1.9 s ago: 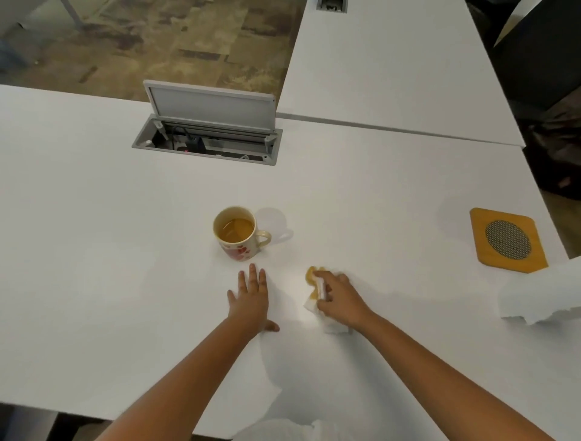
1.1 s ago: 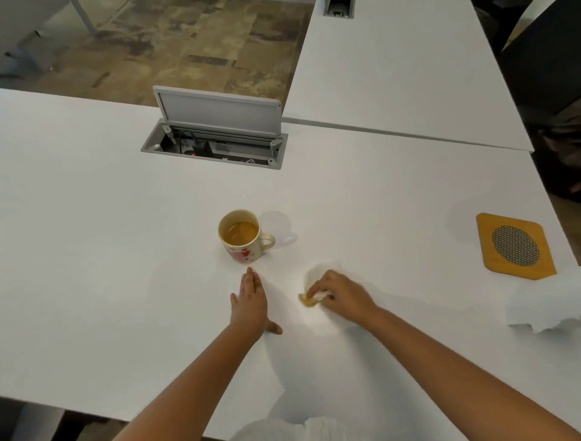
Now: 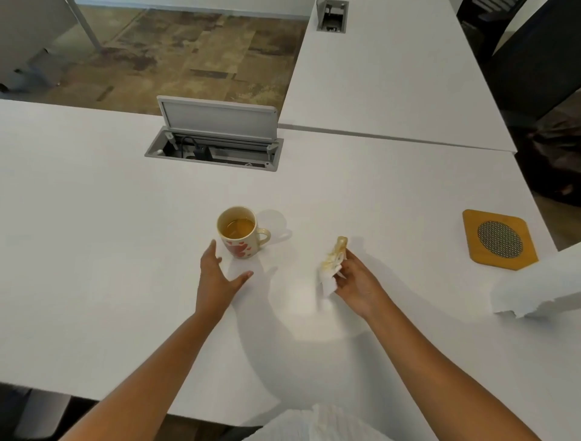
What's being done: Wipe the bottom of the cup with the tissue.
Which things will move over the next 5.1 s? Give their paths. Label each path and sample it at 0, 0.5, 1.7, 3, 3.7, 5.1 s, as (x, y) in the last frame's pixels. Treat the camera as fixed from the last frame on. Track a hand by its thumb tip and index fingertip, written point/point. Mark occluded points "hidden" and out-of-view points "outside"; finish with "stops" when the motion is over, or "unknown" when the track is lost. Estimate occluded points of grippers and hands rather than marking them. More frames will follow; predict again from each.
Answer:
stained white tissue: (332, 266) (349, 277) (331, 273) hidden (347, 279) (357, 260)
cream cup with red flower pattern: (240, 233) (238, 229) (296, 225) (343, 234) (341, 229) (327, 225)
left hand: (253, 270)/(213, 240) (257, 245)/(208, 214) (321, 247)/(284, 200) (373, 270)/(336, 207) (374, 262)/(336, 199) (357, 251)/(319, 196)
right hand: (335, 259)/(333, 247) (349, 286)/(348, 267) (334, 269)/(330, 255) (333, 251)/(315, 239) (358, 260)/(341, 243) (365, 253)/(354, 233)

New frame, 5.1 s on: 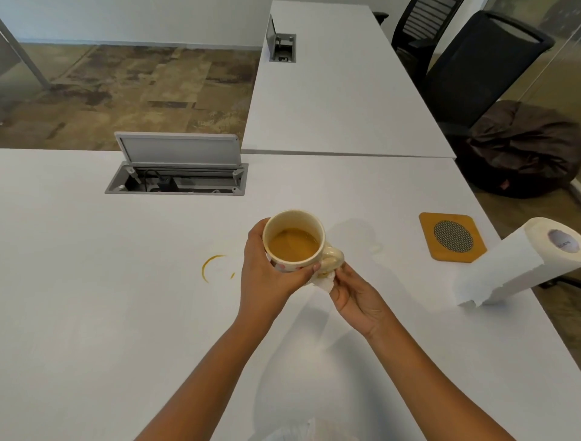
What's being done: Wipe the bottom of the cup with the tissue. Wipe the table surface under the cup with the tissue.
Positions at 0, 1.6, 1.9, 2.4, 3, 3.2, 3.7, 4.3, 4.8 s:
stained white tissue: (328, 273) (319, 286) (295, 291) (271, 279) (263, 242) (227, 242) (254, 253) (190, 283) (223, 306)
cream cup with red flower pattern: (294, 244) (292, 246) (268, 245) (228, 237) (165, 254) (162, 256) (167, 242) (145, 239) (156, 241)
left hand: (324, 265)/(283, 218) (322, 265)/(279, 222) (299, 260)/(256, 225) (259, 253)/(213, 218) (194, 267)/(144, 241) (193, 270)/(143, 244) (195, 254)/(147, 229) (176, 252)/(121, 229) (187, 253)/(134, 230)
right hand: (334, 265)/(322, 248) (328, 280)/(316, 267) (306, 284)/(292, 271) (275, 274)/(268, 270) (271, 259)/(274, 239) (222, 257)/(225, 241) (250, 270)/(253, 253) (199, 298)/(179, 287) (237, 328)/(224, 332)

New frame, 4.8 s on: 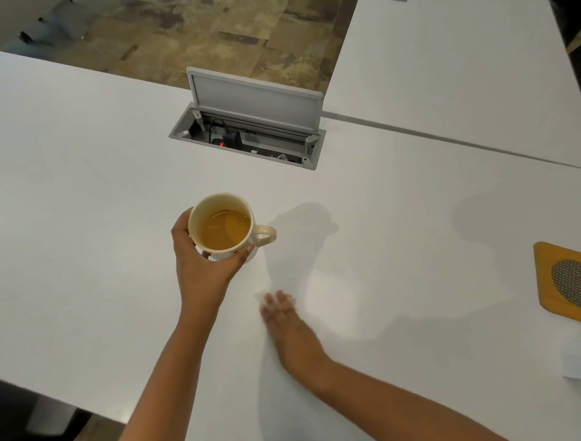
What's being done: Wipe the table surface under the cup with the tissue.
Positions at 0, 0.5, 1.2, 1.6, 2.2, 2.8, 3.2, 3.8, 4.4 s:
stained white tissue: (274, 296) (350, 238) (308, 275) (391, 263) (395, 273) (395, 275) (347, 281) (344, 282) (470, 320)
cream cup with red flower pattern: (223, 226) (249, 234) (246, 242) (242, 237) (251, 244) stops
left hand: (256, 248)/(200, 208) (282, 259)/(232, 217) (274, 258)/(231, 228) (268, 251)/(227, 224) (277, 259)/(236, 230) (310, 303)/(295, 265) (330, 308)/(342, 275) (316, 292)/(321, 264) (304, 293)/(320, 268)
right hand: (287, 329)/(270, 323) (357, 263)/(342, 236) (320, 291)/(298, 267) (402, 293)/(385, 266) (401, 301)/(388, 277) (397, 298)/(386, 276) (349, 304)/(351, 271) (325, 301)/(326, 277) (466, 332)/(464, 318)

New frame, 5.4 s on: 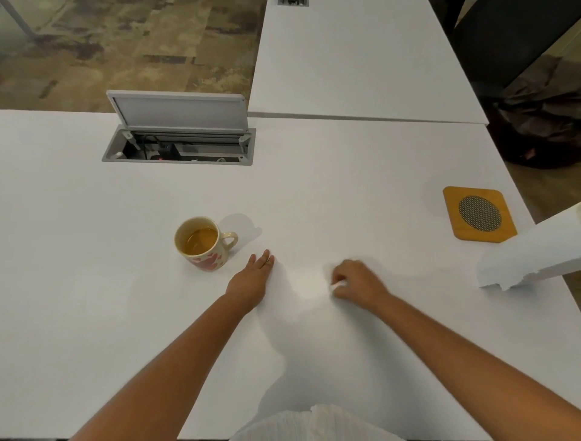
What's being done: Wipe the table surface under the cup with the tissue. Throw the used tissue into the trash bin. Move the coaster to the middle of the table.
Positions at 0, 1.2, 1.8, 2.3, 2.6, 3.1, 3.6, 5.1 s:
stained white tissue: (338, 281) (310, 286) (375, 283) outside outside outside hidden hidden
left hand: (255, 274)/(271, 249) (308, 274)/(318, 275) (371, 277)/(397, 285) outside outside outside outside (464, 210)/(454, 192)
right hand: (337, 292)/(334, 285) (314, 280)/(303, 279) (372, 276)/(369, 259) outside outside outside outside (465, 243)/(465, 241)

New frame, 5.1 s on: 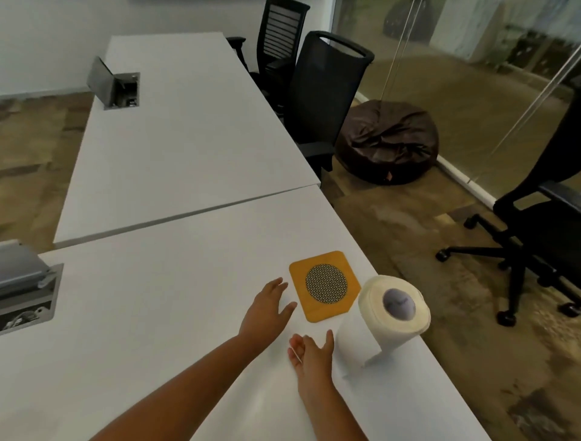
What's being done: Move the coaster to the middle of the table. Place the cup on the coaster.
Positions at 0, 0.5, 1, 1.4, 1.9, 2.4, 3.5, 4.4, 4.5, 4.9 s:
square wooden coaster with mesh center: (326, 285) (327, 284) (290, 293) (240, 307) (147, 396) outside (127, 433) (128, 438) stops
left hand: (295, 299)/(286, 278) (307, 271)/(296, 257) (247, 288)/(255, 285) (184, 333)/(199, 312) outside/(103, 430) outside outside outside outside outside
right hand: (311, 333)/(312, 329) (312, 327)/(328, 316) (302, 325)/(313, 315) (267, 344)/(278, 325) (198, 433)/(208, 392) outside outside/(179, 415) (180, 434)/(190, 410) (178, 435)/(186, 412) outside

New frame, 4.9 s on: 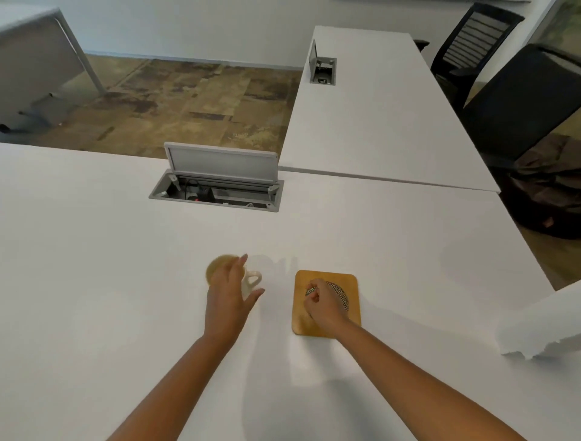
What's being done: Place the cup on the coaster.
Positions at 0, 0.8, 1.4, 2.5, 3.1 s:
cream cup with red flower pattern: (227, 275) (227, 278) (272, 263) (335, 289) (334, 290)
left hand: (261, 290)/(245, 257) (245, 294)/(215, 268) (291, 278)/(268, 254) (349, 306)/(330, 277) (340, 314)/(327, 281)
right hand: (308, 297)/(306, 288) (256, 279)/(251, 277) (297, 265)/(296, 267) (357, 296)/(355, 300) (359, 295)/(361, 293)

